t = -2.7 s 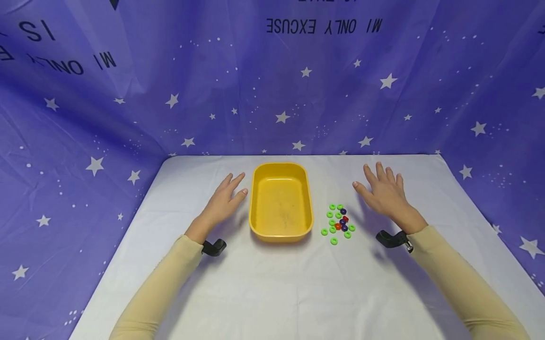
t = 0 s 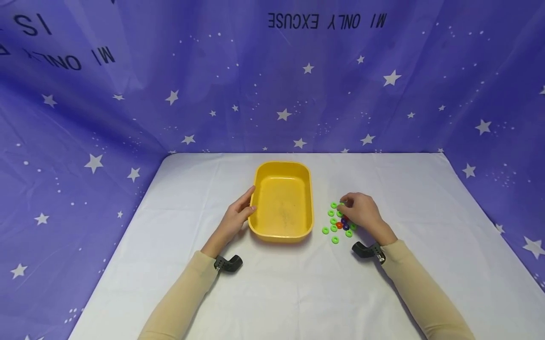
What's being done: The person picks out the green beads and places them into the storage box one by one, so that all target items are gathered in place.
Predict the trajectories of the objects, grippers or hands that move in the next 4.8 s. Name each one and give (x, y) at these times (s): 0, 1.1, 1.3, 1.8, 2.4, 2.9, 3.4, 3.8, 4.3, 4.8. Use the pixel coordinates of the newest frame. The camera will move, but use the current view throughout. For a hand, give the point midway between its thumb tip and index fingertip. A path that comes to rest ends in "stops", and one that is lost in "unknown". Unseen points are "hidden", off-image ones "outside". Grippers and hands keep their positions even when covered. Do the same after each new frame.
green ring bead: (341, 205) (338, 197) (331, 193) (307, 192) (279, 201) (268, 210) (268, 221) stops
right hand: (340, 205) (336, 198) (329, 194) (304, 194) (275, 204) (266, 212) (266, 221) (265, 221) (273, 205) (314, 192)

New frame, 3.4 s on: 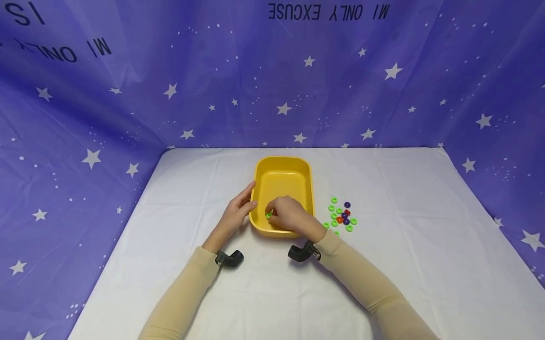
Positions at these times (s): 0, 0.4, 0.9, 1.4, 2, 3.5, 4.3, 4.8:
green ring bead: (334, 200) (334, 200) (334, 200) (334, 200) (334, 200) (334, 197) (329, 192) (319, 187)
right hand: (267, 216) (266, 216) (273, 201) (314, 188) (333, 194) (331, 197) (328, 193) (316, 189)

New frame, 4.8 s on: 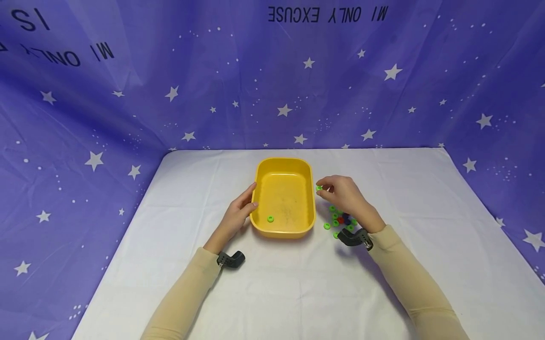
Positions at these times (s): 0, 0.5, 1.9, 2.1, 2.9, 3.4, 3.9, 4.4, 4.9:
green ring bead: (319, 188) (303, 190) (274, 210) (275, 211) (271, 216) stops
right hand: (316, 189) (299, 192) (272, 211) (272, 213) (270, 218) (270, 214) (292, 196) (333, 199) (351, 213)

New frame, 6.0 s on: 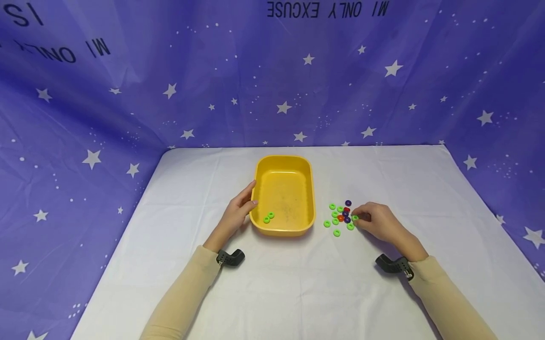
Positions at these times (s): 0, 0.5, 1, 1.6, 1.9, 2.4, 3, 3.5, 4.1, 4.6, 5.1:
green ring bead: (355, 218) (351, 205) (319, 195) (281, 201) (275, 204) (277, 209) (278, 216) stops
right hand: (355, 220) (350, 207) (316, 198) (279, 203) (272, 207) (275, 212) (275, 216) (274, 213) (299, 192) (340, 204) (352, 222)

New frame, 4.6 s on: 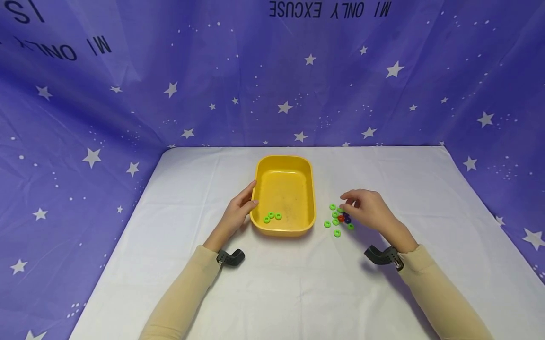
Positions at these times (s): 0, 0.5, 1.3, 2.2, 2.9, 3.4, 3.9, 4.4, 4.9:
green ring bead: (351, 227) (351, 227) (353, 223) (348, 208) (308, 195) (285, 199) (275, 205) (278, 209) (277, 212)
right hand: (341, 204) (352, 223) (352, 227) (347, 210) (305, 197) (282, 201) (273, 207) (276, 210) (275, 213)

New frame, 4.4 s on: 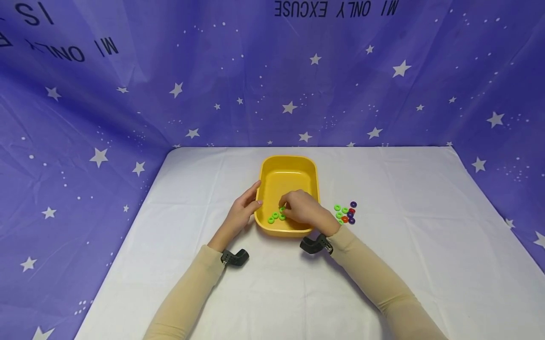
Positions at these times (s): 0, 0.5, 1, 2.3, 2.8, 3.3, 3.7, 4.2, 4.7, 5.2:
green ring bead: (337, 208) (337, 208) (337, 208) (337, 208) (337, 208) (337, 206) (337, 206) (336, 206) (333, 196) (319, 190)
right hand: (280, 211) (279, 213) (278, 212) (334, 198) (338, 204) (337, 208) (337, 208) (335, 207) (332, 198) (317, 191)

